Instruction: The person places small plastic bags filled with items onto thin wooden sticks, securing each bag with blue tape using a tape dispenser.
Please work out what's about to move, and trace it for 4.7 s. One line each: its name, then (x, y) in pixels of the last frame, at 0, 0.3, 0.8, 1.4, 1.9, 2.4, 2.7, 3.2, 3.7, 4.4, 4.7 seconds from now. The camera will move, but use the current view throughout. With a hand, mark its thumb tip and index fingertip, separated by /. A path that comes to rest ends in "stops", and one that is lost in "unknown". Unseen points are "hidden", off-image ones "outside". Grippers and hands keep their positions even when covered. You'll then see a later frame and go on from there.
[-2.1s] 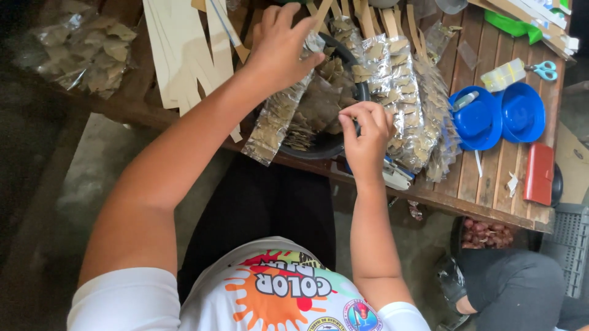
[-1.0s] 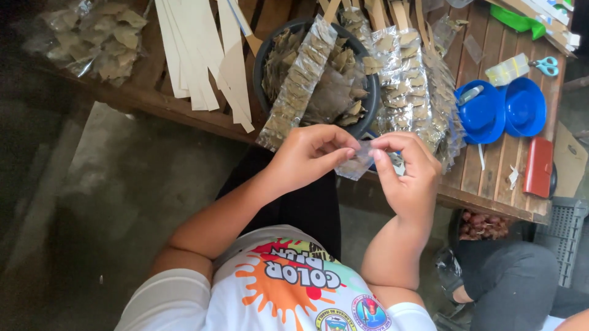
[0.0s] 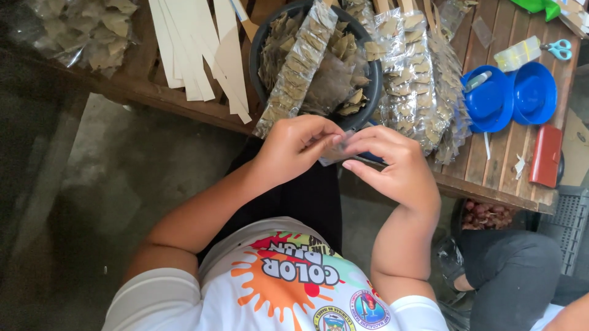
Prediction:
cardboard strip with attached bay leaf packets: (300, 62) (300, 62) (300, 62) (300, 62) (300, 62) (300, 62) (300, 62) (300, 62) (298, 64) (365, 87) (387, 151)
small clear bay leaf packet: (337, 150) (333, 147) (344, 145) (357, 144) (352, 150) (351, 155) (340, 163) (349, 162) (360, 162) (388, 155) (402, 138)
left hand: (339, 135)/(343, 132) (338, 131)/(342, 126) (342, 137)/(340, 127) (352, 141)/(350, 110) (349, 138)/(349, 137) (348, 136)/(349, 139) (340, 145)/(341, 147) (306, 48)/(278, 41) outside (418, 38)/(418, 40) (403, 137)/(406, 126)
right hand: (346, 159)/(344, 152) (341, 153)/(340, 147) (354, 147)/(372, 121) (368, 142)/(374, 135) (366, 141)/(367, 140) (366, 138)/(369, 129) (352, 144)/(352, 145) (364, 148)/(363, 149) (377, 150)/(375, 153) (414, 151)/(409, 149) (424, 127)/(422, 129)

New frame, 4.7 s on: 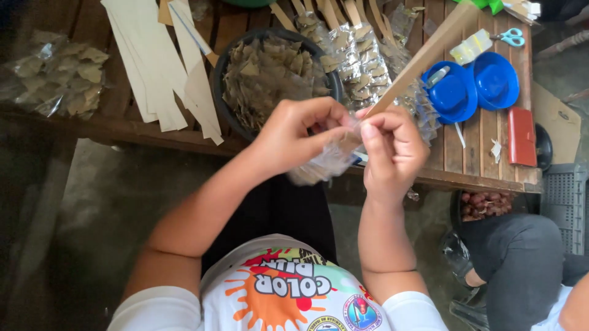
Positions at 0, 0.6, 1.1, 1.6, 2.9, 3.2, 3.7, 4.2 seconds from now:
cardboard strip with attached bay leaf packets: (339, 150) (329, 157) (314, 158) (306, 158) (312, 167) (322, 174) (322, 177) (323, 180)
small clear bay leaf packet: (350, 136) (331, 153) (317, 155) (311, 157) hidden hidden hidden hidden
blue and white stapler: (359, 158) hidden hidden hidden (369, 164) (349, 175) stops
left hand: (350, 136)/(352, 125) (321, 161)/(325, 148) (319, 167)/(320, 151) (314, 166)/(312, 163) (321, 169)/(318, 165) (326, 179)/(325, 173) (326, 180)/(326, 174) (349, 189)/(337, 160)
right hand: (366, 123)/(367, 126) (343, 141)/(346, 144) (326, 145)/(329, 143) (327, 145)/(340, 132) (414, 161)/(373, 149) (391, 168)/(345, 156) (387, 158)/(348, 159) (376, 150)/(345, 161)

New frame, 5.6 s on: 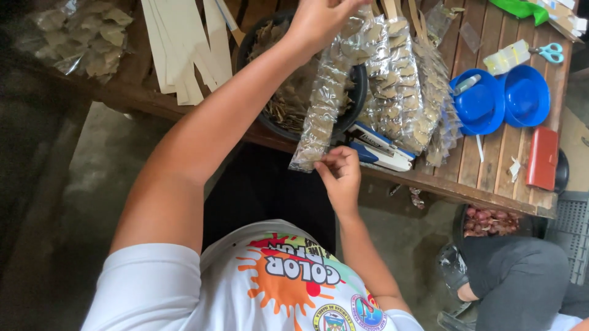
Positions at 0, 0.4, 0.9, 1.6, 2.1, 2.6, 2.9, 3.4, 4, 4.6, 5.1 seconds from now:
cardboard strip with attached bay leaf packets: (329, 87) (325, 88) (326, 91) (330, 99) (337, 95) (336, 96) (334, 100) (334, 108) (336, 116) (334, 124) (333, 124)
left hand: (366, 3)/outside (306, 86)/(314, 78) (305, 176)/(304, 166) (319, 166)/(320, 153) (319, 157)/(323, 135) (319, 158)/(326, 136) (314, 162)/(320, 161) (316, 159)/(316, 133) (313, 169)/(316, 145) (308, 156)/(313, 147) (301, 159)/(305, 152)
right hand: (316, 163)/(332, 155) (321, 172)/(331, 158) (313, 178)/(333, 172) (333, 189)/(348, 166) (333, 190)/(336, 167) (341, 186)/(348, 153) (332, 157)/(336, 140) (318, 160)/(328, 149) (330, 161)/(342, 137) (350, 176)/(345, 140) (339, 174)/(338, 150)

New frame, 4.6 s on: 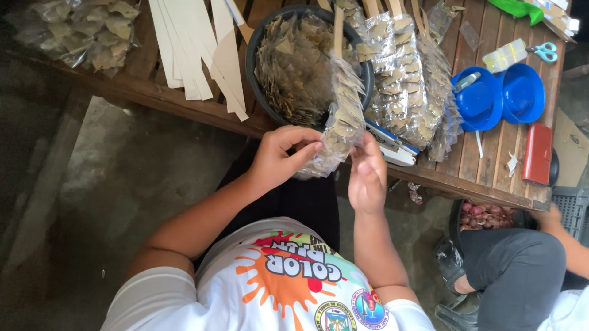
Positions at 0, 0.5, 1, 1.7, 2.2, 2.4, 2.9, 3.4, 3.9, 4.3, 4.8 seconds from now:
cardboard strip with attached bay leaf packets: (345, 112) (344, 112) (342, 115) (345, 121) (343, 136) (338, 138) (432, 147) (405, 79) stops
bare thin cardboard strip: (214, 59) (214, 59) (214, 59) (214, 59) (214, 59) (214, 59) (214, 59) (214, 59) (214, 59) (214, 59) (185, 43)
left hand: (320, 144)/(325, 135) (312, 147)/(316, 140) (325, 150)/(323, 126) (325, 148)/(325, 134) (326, 160)/(329, 140) (324, 149)/(325, 141) (314, 179)/(322, 152) (257, 151)/(263, 140) (195, 95)/(184, 85) (257, 126)/(236, 99) (149, 75)/(148, 59)
right hand: (362, 163)/(355, 128) (351, 161)/(348, 138) (324, 158)/(340, 145) (331, 162)/(349, 151) (341, 158)/(353, 143) (334, 163)/(346, 143) (431, 128)/(449, 128) (441, 62)/(457, 41) (379, 134)/(382, 128) (367, 151)/(365, 149) (340, 171)/(333, 171)

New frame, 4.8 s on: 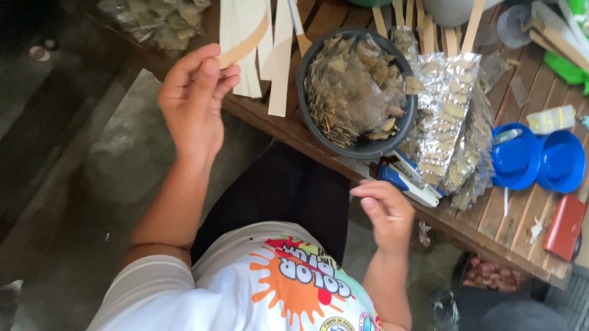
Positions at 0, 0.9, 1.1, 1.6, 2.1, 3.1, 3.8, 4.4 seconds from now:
bare thin cardboard strip: (250, 42) (405, 129) (381, 102) (356, 96) (366, 89) stops
small clear bay leaf packet: hidden hidden hidden hidden (385, 145) (379, 168) (384, 170) (382, 181)
left hand: (211, 64)/(213, 50) (339, 203)/(342, 193) (334, 171)/(338, 162) (325, 162)/(331, 139) (329, 149)/(336, 142) (378, 158)/(378, 156) (387, 161)/(392, 142) (381, 170)/(401, 135)
right hand: (365, 196)/(357, 194) (434, 97)/(447, 81) (411, 58)/(419, 45) (371, 130)/(374, 122) (398, 153)/(400, 154) (392, 163)/(415, 152) (404, 167)/(400, 167) (392, 177)/(422, 192)

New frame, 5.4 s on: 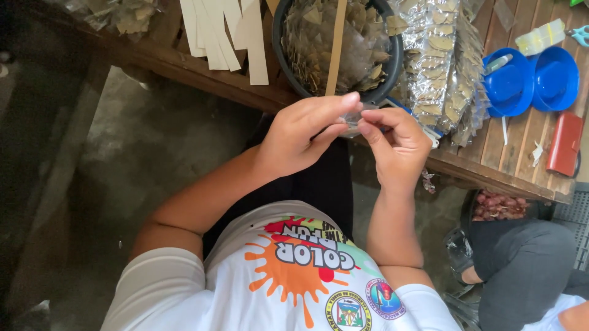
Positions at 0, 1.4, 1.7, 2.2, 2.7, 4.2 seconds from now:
small clear bay leaf packet: (352, 122) (361, 134) (362, 132) (368, 136) (370, 120) (381, 95)
left hand: (346, 122)/(357, 94) (361, 126)/(367, 117) (358, 124)/(367, 116) (364, 129)/(369, 108) (368, 116)/(373, 102) (375, 84)/(377, 82)
right hand: (358, 121)/(365, 115) (365, 128)/(371, 122) (374, 121)/(375, 115) (387, 116)/(384, 118) (386, 114)/(387, 105) (388, 89)/(397, 80)

